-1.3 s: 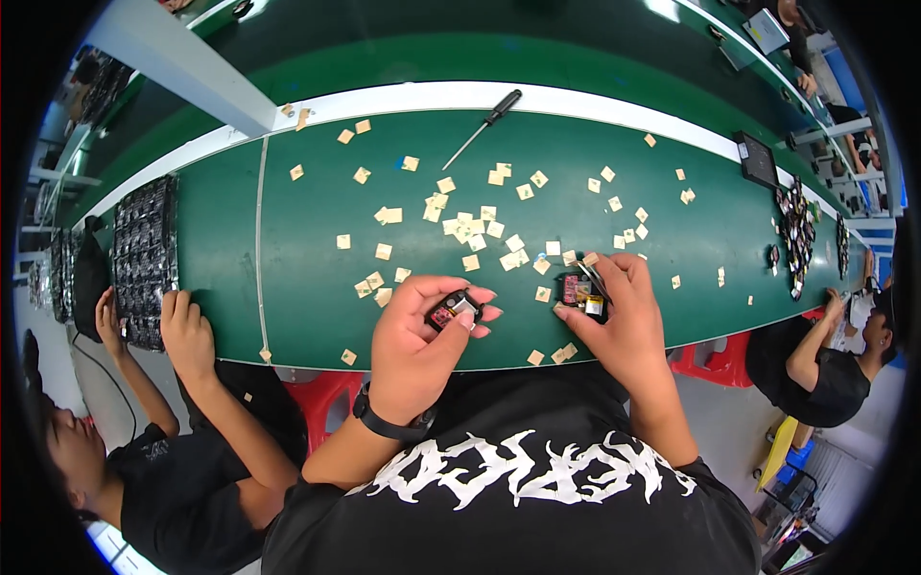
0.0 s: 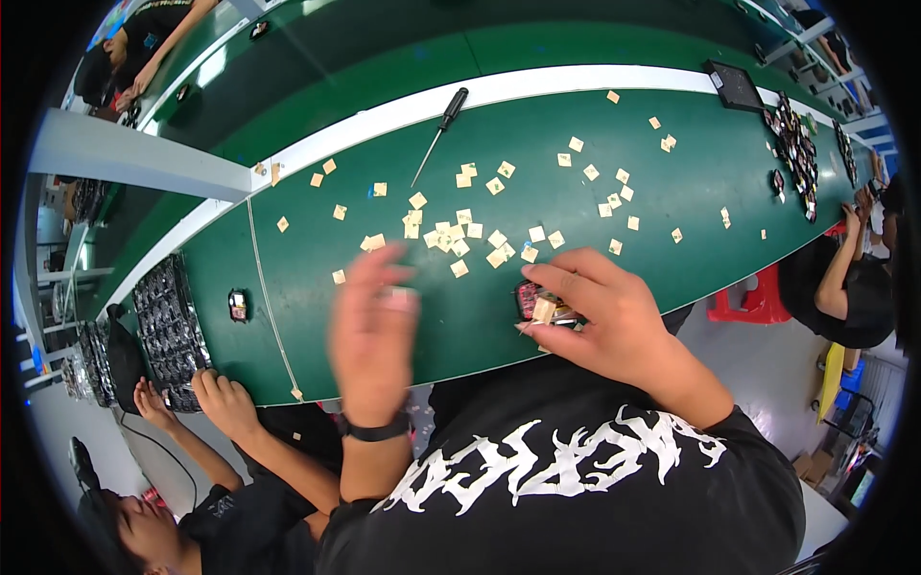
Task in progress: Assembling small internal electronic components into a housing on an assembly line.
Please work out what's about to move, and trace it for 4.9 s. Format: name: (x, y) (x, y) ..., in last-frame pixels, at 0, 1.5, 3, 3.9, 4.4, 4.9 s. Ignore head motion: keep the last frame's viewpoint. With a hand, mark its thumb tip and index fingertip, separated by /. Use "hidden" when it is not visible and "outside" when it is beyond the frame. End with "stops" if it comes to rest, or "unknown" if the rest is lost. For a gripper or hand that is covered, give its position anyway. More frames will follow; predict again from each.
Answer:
black watch housing with battery and red circuit board: (538, 303) (496, 290) (475, 291) (469, 298) (474, 298) (480, 297)
metal tweezers: (564, 315) (534, 295) (544, 287) (536, 291) (533, 285) (551, 276)
left hand: (405, 295)/(387, 249) (487, 304)/(486, 277) (478, 295)/(471, 276) (493, 299)/(489, 281) (497, 301)/(492, 284) (497, 306)/(495, 284)
right hand: (533, 325)/(533, 274) (536, 304)/(548, 287) (522, 301)/(538, 281) (523, 303)/(518, 282) (518, 295)/(518, 292) (514, 289)/(520, 279)

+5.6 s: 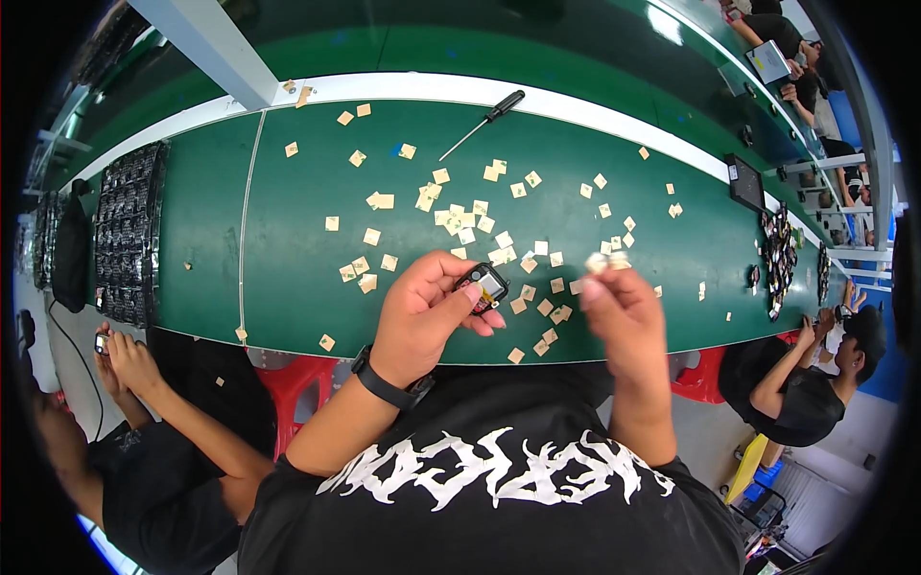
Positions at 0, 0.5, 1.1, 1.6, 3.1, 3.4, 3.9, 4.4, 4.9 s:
black watch housing with battery and red circuit board: (484, 286) (454, 279) (203, 232) (226, 227) hidden hidden hidden hidden hidden
black watch housing with battery and red circuit board: (754, 276) (754, 276) (768, 279) (793, 298) (515, 278) (519, 281) (524, 278) (517, 274) (524, 286)
metal tweezers: (607, 276) hidden hidden (752, 311) (552, 341) (550, 337) (555, 329) (558, 307) (574, 293)
left hand: (472, 287)/(481, 274) (468, 282)/(464, 257) (206, 221)/(190, 220) (371, 272)/(371, 245) (510, 286)/(510, 257) (512, 291)/(512, 262) (510, 288)/(516, 264) (506, 283)/(511, 259) (515, 290)/(515, 269)
right hand: (585, 285)/(583, 279) (748, 282)/(764, 293) (748, 276)/(753, 281) (732, 297)/(741, 288) (541, 316)/(551, 320) (532, 310)/(540, 313) (535, 305)/(549, 312) (536, 306)/(555, 309) (538, 295)/(544, 290)

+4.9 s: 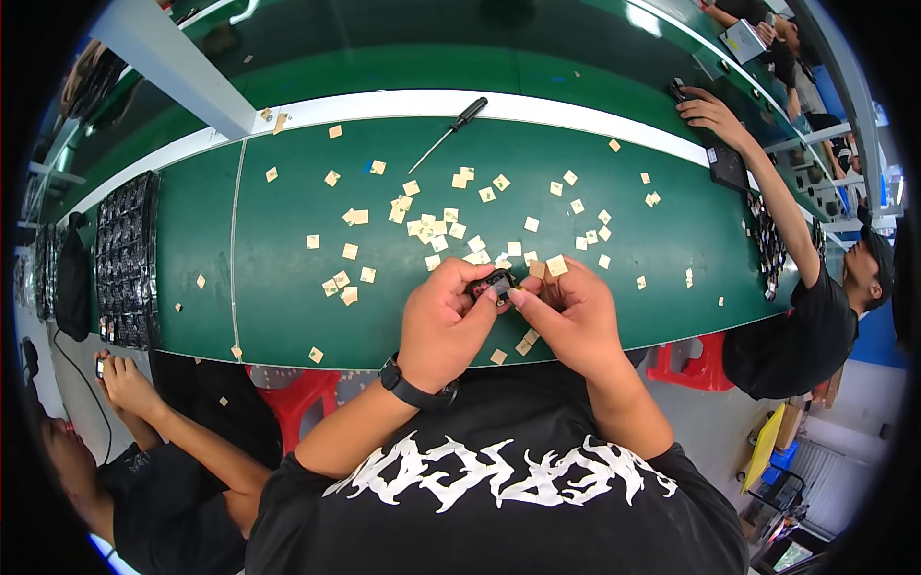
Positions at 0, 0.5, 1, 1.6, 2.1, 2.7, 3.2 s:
metal tweezers: (553, 290) (543, 310) (549, 304) (546, 301) (547, 289) (544, 270) (564, 289)
right hand: (516, 295)/(523, 290) (515, 313)/(521, 294) (518, 302)/(514, 293) (518, 290)/(516, 283) (511, 291)/(507, 288) (500, 280)/(513, 267) (522, 291)/(525, 273)

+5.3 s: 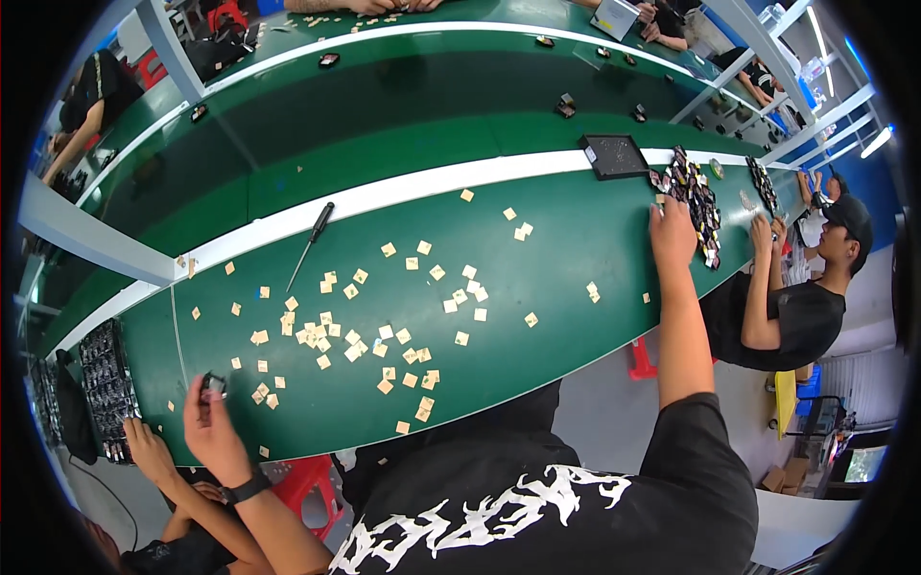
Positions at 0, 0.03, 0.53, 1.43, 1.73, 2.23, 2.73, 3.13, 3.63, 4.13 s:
black watch housing with battery and red circuit board: (213, 387) (203, 391) (176, 429) hidden hidden hidden hidden hidden hidden hidden
black watch housing with battery and red circuit board: hidden hidden (658, 174) (494, 327) (365, 427) (339, 403) (333, 392) stops
metal tweezers: (662, 207) (660, 203) hidden hidden (425, 448) (409, 403) (392, 429) (378, 422) (371, 414) (374, 411)
left hand: (218, 397)/(205, 377) (207, 401)/(194, 383) (198, 422)/(173, 394) (200, 549)/(243, 381) (321, 410)/(344, 370) (340, 410)/(340, 384) (335, 400)/(329, 374) (331, 402)/(325, 378) (332, 407)/(320, 387) (336, 405)/(327, 386)
right hand: (659, 210)/(669, 208) (657, 203)/(666, 200) (658, 185)/(659, 187) (459, 375)/(445, 367) (410, 440)/(381, 435) (392, 410)/(395, 413) (382, 417)/(382, 429) (363, 410)/(370, 422) (361, 411)/(372, 410) (364, 414)/(380, 413)

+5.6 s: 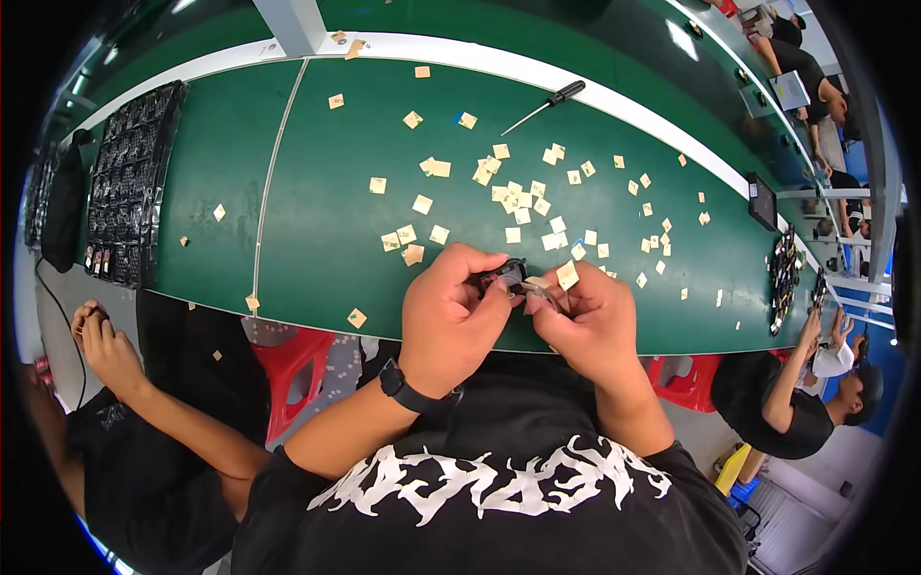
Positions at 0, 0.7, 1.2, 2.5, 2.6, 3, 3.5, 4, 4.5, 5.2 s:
black watch housing with battery and red circuit board: (502, 279) (500, 268) hidden (243, 214) (240, 213) (266, 215) hidden hidden hidden hidden
black watch housing with battery and red circuit board: hidden hidden hidden hidden hidden (778, 256) (702, 282) (611, 285) (606, 274) (614, 277)
metal tweezers: (557, 296) (551, 262) hidden (767, 282) (769, 273) (756, 266) (686, 334) (660, 307) (638, 320) (633, 321)
left hand: (504, 280)/(502, 259) (491, 288)/(498, 254) (494, 297)/(504, 260) (247, 213)/(239, 196) (238, 212)/(225, 199) (279, 206)/(243, 188) (604, 310)/(599, 275) (615, 297)/(620, 252) (613, 289)/(609, 238) (614, 291)/(612, 252)
right hand: (531, 303)/(534, 289) (517, 272)/(512, 271) (509, 278)/(521, 258) (764, 281)/(771, 282) (769, 275)/(775, 277) (770, 262)/(768, 263) (697, 308)/(707, 299) (651, 309)/(651, 320) (642, 310)/(633, 312) (629, 303)/(627, 301)

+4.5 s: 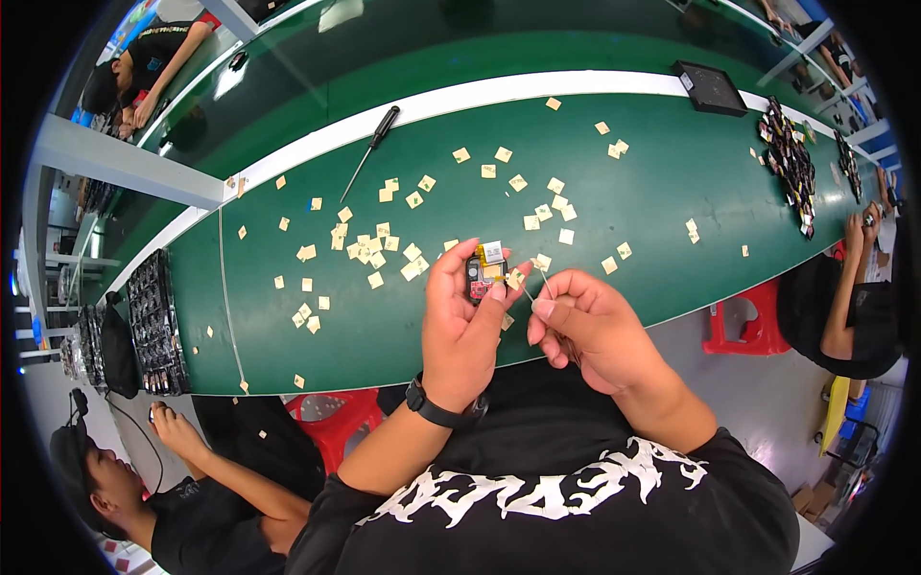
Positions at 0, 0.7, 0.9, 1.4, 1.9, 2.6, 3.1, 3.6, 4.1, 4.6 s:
black watch housing with battery and red circuit board: (485, 276) (500, 274) (498, 277) (515, 284) (520, 290) (519, 287) (521, 290) (513, 281) (522, 296) (538, 295)
metal tweezers: (548, 309) (545, 312) (541, 302) (571, 286) (574, 292) (567, 283) (563, 260) (695, 229) (720, 263) (568, 311)
left hand: (499, 288)/(475, 237) (503, 289)/(490, 248) (500, 286)/(496, 250) (514, 291)/(513, 258) (513, 295)/(512, 270) (524, 298)/(524, 274) (521, 307)/(523, 282) (515, 296)/(515, 253) (529, 304)/(533, 265) (525, 313)/(537, 278)
right hand: (545, 297)/(543, 301) (527, 294)/(532, 292) (528, 299)/(535, 292) (553, 297)/(556, 264) (550, 308)/(546, 287) (537, 293)/(536, 282) (527, 287)/(546, 276) (685, 212)/(680, 217) (700, 261)/(702, 263) (563, 315)/(556, 296)

